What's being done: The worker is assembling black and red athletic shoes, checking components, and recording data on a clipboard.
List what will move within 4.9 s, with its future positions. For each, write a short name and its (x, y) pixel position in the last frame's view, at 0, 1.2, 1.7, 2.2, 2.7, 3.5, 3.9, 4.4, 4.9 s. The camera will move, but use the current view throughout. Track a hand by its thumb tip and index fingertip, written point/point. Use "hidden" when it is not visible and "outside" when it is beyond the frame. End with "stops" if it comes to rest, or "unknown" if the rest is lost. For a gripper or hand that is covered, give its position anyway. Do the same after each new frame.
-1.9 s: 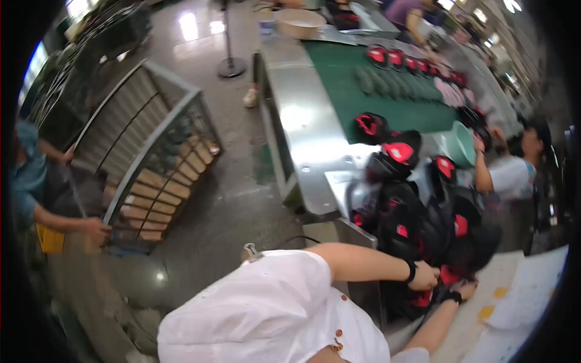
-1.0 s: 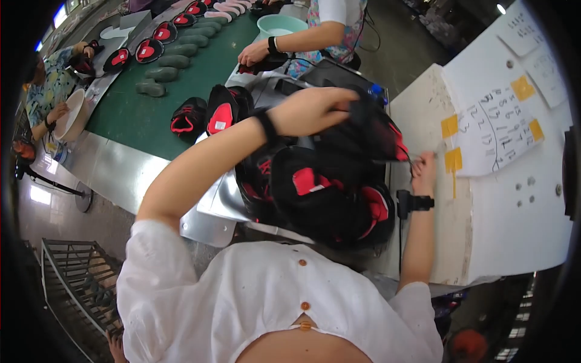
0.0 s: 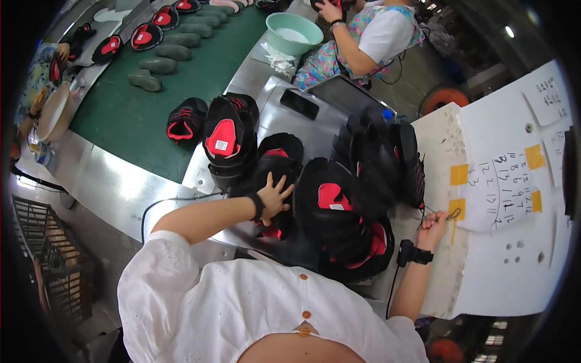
bundle of black and red shoe uppers: (359, 200) (335, 195) (337, 188) (335, 189) (330, 187) (328, 192) (319, 187) (324, 193) (319, 192)
grey cord: (436, 218) (371, 214) (369, 217) (367, 218) (362, 208) (360, 208) (360, 196) (387, 173) (382, 173)
small stack of black and red shoe uppers: (268, 207) (189, 197) stops
black and red shoe upper: (280, 156) (280, 156) (272, 154) (265, 124) (231, 147) (237, 134) (227, 137) stops
left hand: (266, 225)/(289, 205) (177, 215)/(186, 208) (280, 196)/(279, 171) (245, 129)/(239, 124) (196, 117)/(190, 112) (234, 172)/(245, 153) (205, 147)/(213, 128) (338, 193)/(349, 168) (326, 176)/(334, 158)
right hand: (449, 212)/(439, 215) (391, 195)/(383, 206) (389, 203)/(382, 210) (386, 204)/(381, 210) (375, 196)/(369, 202) (374, 196)/(365, 199) (366, 193)/(359, 193) (390, 168)/(381, 174) (401, 185)/(392, 195)

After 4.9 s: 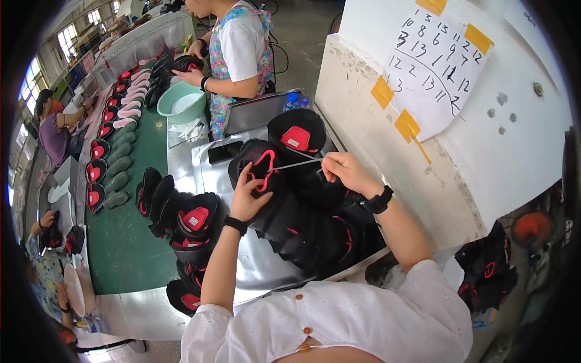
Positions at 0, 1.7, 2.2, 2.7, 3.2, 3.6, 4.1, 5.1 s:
bundle of black and red shoe uppers: (295, 204) (278, 203) (297, 195) stops
grey cord: (300, 163) hidden (446, 349) (465, 350) (478, 349) (486, 349) hidden hidden
tied bundle of black and red shoe uppers: hidden hidden (489, 288) (489, 288) (489, 288) (489, 288) (490, 285) (483, 319)
left hand: (270, 197)/(264, 179) (336, 260)/(334, 240) (390, 350)/(388, 348) outside outside (462, 328)/(462, 324) (471, 282)/(486, 263) (475, 308)/(481, 300)

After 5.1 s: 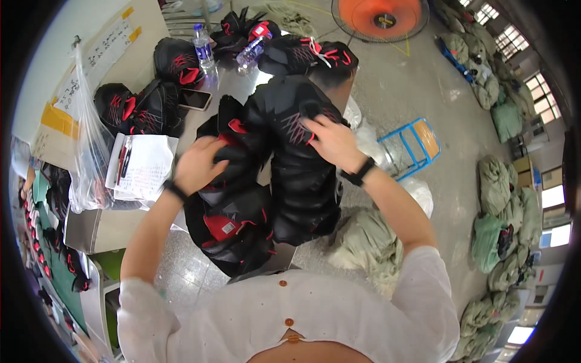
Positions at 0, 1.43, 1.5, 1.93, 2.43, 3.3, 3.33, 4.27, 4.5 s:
tied bundle of black and red shoe uppers: (263, 172) (287, 160) (284, 162) (273, 162) (267, 155) (208, 238) (204, 241) (228, 297) outside
scissors: hidden hidden hidden hidden hidden hidden hidden (170, 25) (218, 121)
black cord: hidden (283, 145) (292, 141) hidden hidden hidden hidden hidden outside
left hand: (222, 164)/(221, 145) (242, 162)/(242, 140) (249, 159)/(253, 141) (268, 153)/(269, 145) (270, 154)/(261, 152) (257, 276)/(257, 274) (256, 275)/(256, 274) (229, 338)/(224, 326) outside
right hand: (312, 141)/(306, 125) (373, 156)/(377, 147) (372, 155)/(375, 144) (282, 145)/(292, 137) (301, 119)/(307, 123) (145, 146)/(140, 145) (140, 151)/(135, 150) (171, 11)/(161, 25) (209, 112)/(207, 131)

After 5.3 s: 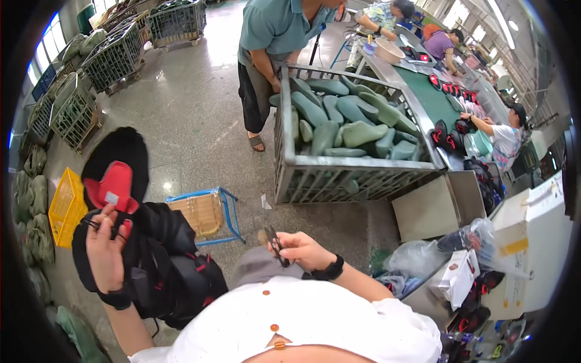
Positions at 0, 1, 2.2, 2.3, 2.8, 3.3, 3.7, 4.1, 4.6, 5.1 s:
tied bundle of black and red shoe uppers: (145, 245) (181, 46) outside outside outside outside outside outside (391, 6) (416, 6)
scissors: (275, 247) (186, 62) outside outside outside outside outside outside outside (412, 1)
black cord: hidden hidden hidden hidden hidden outside outside outside (389, 4) (416, 0)
left hand: (104, 220)/(104, 217) (163, 52)/(167, 50) outside outside outside outside outside outside (389, 4)/(387, 3) outside
right hand: (280, 249)/(274, 250) (190, 53)/(186, 59) outside outside outside outside outside outside (394, 0)/outside outside/(413, 1)

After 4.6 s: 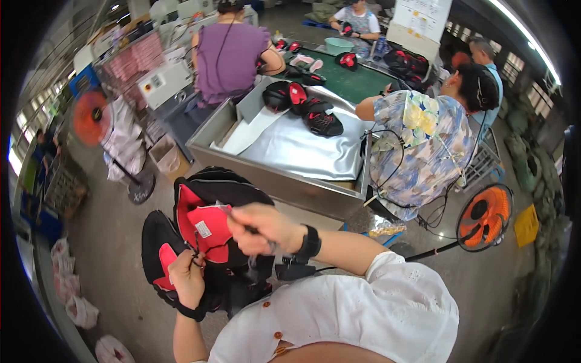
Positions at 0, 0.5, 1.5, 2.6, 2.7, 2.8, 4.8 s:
tied bundle of black and red shoe uppers: (209, 236) (216, 67) (310, 157) (315, 193) (315, 191) (313, 194) (357, 177)
scissors: (245, 227) (245, 68) (307, 173) (381, 229) (382, 231) (379, 238) (293, 146)
black cord: (195, 254) (158, 65) hidden hidden hidden hidden (221, 166)
left hand: (194, 256)/(199, 262) (151, 59)/(156, 60) (272, 152)/(281, 152) (234, 139)/(232, 143) (232, 136)/(230, 142) (224, 132)/(223, 138) (148, 188)/(149, 186)
right hand: (234, 212)/(242, 238) (238, 71)/(239, 64) (307, 165)/(311, 160) (383, 219)/(380, 219) (382, 221)/(379, 221) (378, 233)/(375, 232) (284, 143)/(273, 146)

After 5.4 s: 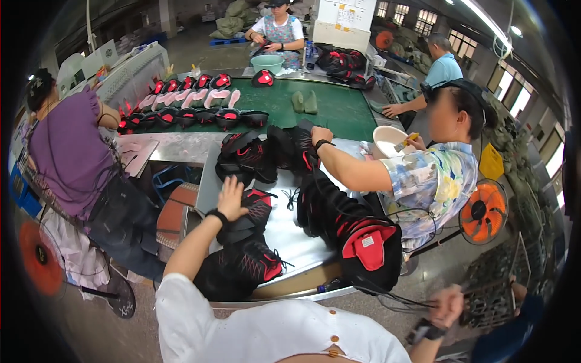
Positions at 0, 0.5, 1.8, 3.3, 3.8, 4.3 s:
scissors: (440, 307) (507, 347) (430, 252) (421, 273) (408, 291) (471, 337)
black cord: (404, 300) (456, 340) (407, 256) (407, 286) (390, 309) (456, 347)
short stack of black and red shoe uppers: (247, 159) (247, 152) (220, 149) (188, 100) (330, 227) (475, 315)
left hand: (246, 211)/(241, 183) (262, 181)/(272, 154) (228, 185)/(237, 163) (176, 140)/(176, 132) (256, 200)/(272, 182) (426, 293)/(436, 288)

